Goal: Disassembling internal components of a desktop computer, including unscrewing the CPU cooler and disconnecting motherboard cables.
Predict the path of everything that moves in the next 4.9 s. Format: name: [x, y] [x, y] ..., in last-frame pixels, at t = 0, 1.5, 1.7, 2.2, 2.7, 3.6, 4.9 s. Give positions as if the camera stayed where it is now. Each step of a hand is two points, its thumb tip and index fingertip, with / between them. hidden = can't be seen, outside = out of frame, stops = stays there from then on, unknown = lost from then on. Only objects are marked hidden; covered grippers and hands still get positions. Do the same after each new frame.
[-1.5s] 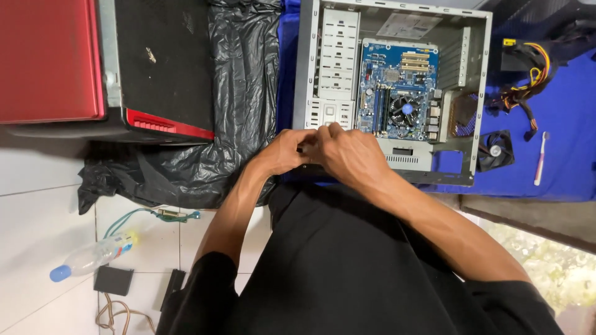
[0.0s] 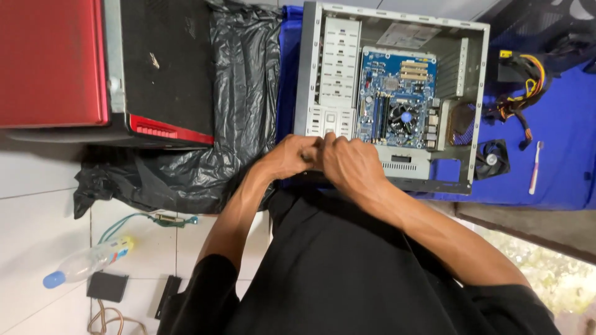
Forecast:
screwdriver with red, white and black handle: hidden [314, 157] [314, 159] [318, 158] [331, 154] [343, 154] [340, 151]
left hand: [316, 169]/[321, 160] [323, 169]/[324, 154] [322, 169]/[324, 156] [267, 133]/[266, 122] [289, 163]/[284, 151] [292, 161]/[290, 148] [291, 164]/[291, 150]
right hand: [332, 150]/[334, 148] [328, 144]/[335, 143] [334, 148]/[338, 146] [328, 158]/[327, 144] [328, 164]/[333, 142] [334, 160]/[335, 151] [335, 159]/[329, 139]

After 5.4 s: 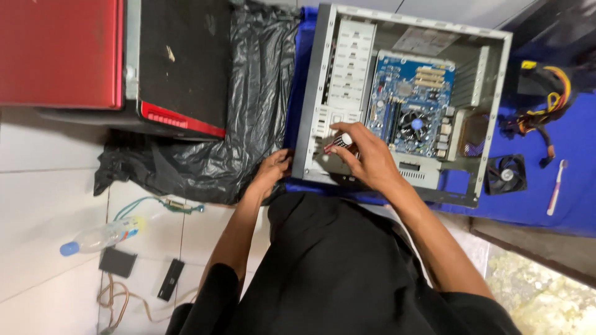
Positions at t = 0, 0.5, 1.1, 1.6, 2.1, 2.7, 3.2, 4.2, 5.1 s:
screwdriver with red, white and black handle: [339, 142] [335, 151] [315, 155] [313, 161] [315, 159] [319, 160] [314, 157] [319, 145] [305, 149]
left hand: [291, 161]/[289, 149] [291, 159]/[292, 146] [320, 165]/[313, 145] [313, 169]/[323, 154] [319, 159]/[328, 153] [320, 154]/[333, 150] [317, 158]/[322, 162] [340, 134]/[328, 160] [310, 121]/[299, 155]
right hand: [333, 149]/[331, 126] [331, 156]/[331, 128] [313, 164]/[315, 142] [435, 180]/[432, 179] [434, 178]/[434, 185] [379, 166]/[377, 160] [352, 166]/[357, 166] stops

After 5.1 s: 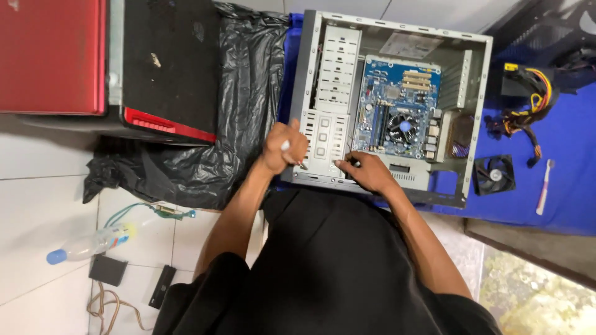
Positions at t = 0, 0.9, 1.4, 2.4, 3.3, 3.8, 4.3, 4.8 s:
screwdriver with red, white and black handle: [290, 151] [444, 141] [482, 149] [485, 152] [462, 167] hidden hidden hidden
bunch of thin front-panel wires: [350, 149] [350, 149] [350, 149] [350, 149] [358, 129] [381, 106] [398, 98] [411, 128]
left hand: [294, 123]/[284, 156] [311, 117]/[287, 97] [316, 137]/[288, 127] [336, 137]/[304, 102] [354, 136]/[353, 136] [386, 99]/[389, 103] [384, 93]/[388, 95] [411, 128]/[410, 125]
right hand: [338, 163]/[346, 163] [438, 154]/[447, 148] [460, 157]/[474, 160] [458, 162]/[472, 158] [457, 177]/[462, 181] [490, 112]/[496, 105] [427, 108]/[416, 108] [428, 136]/[419, 133]

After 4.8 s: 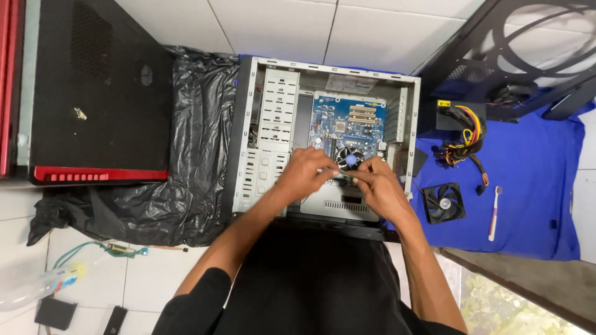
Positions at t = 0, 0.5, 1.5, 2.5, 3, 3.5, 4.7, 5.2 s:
bunch of thin front-panel wires: [340, 172] [333, 164] [333, 128] [338, 111] [323, 107] [303, 100] stops
left hand: [336, 175]/[335, 172] [327, 162]/[331, 154] [324, 117]/[325, 116] [337, 102]/[337, 101] [323, 110]/[319, 114] [283, 100]/[283, 97] stops
right hand: [354, 182]/[347, 178] [342, 165]/[336, 162] [355, 147]/[353, 140] [360, 169]/[364, 169] [323, 110]/[326, 106] [332, 113]/[333, 112] [319, 126]/[311, 121] [325, 131]/[309, 120]

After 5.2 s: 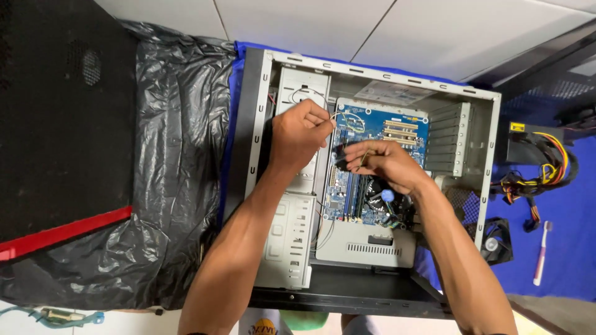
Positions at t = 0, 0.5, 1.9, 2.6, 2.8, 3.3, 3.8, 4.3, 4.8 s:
bunch of thin front-panel wires: [346, 121] [348, 120] [346, 122] [344, 121] [344, 121] [344, 122] [344, 123] [353, 149] [374, 165]
left hand: [329, 125]/[330, 123] [330, 124]/[331, 122] [328, 125]/[329, 123] [329, 122]/[328, 121] [329, 124]/[327, 122] [330, 127]/[328, 124] [330, 128]/[329, 125] [343, 154]/[341, 153] [366, 179]/[366, 174]
right hand: [370, 167]/[348, 149] [367, 166]/[360, 158] [357, 143]/[359, 135] [339, 134]/[343, 127] [339, 133]/[343, 128] [339, 133]/[344, 129] [338, 134]/[345, 130] [336, 161]/[337, 150] [387, 193]/[395, 185]

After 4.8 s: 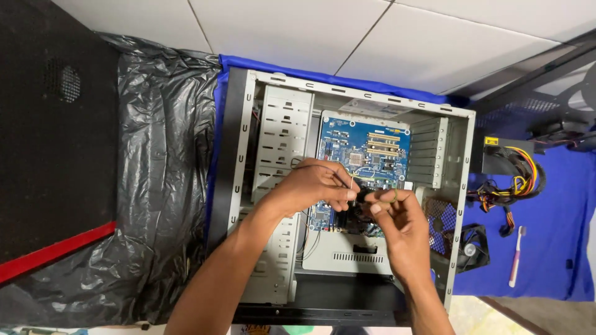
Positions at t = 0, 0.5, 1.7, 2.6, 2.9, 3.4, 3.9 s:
bunch of thin front-panel wires: [360, 181] [321, 153] [343, 233] [345, 231] [346, 231] [340, 228] [350, 189]
left hand: [352, 197]/[353, 191] [326, 146]/[326, 148] [335, 233]/[333, 219] [334, 234]/[334, 221] [336, 235]/[334, 223] [332, 215]/[338, 214] [346, 198]/[354, 184]
right hand: [374, 210]/[381, 201] [379, 266]/[376, 254] [330, 142]/[330, 137] [328, 144]/[331, 143] [327, 146]/[331, 147] [353, 197]/[348, 195] [350, 240]/[346, 238]

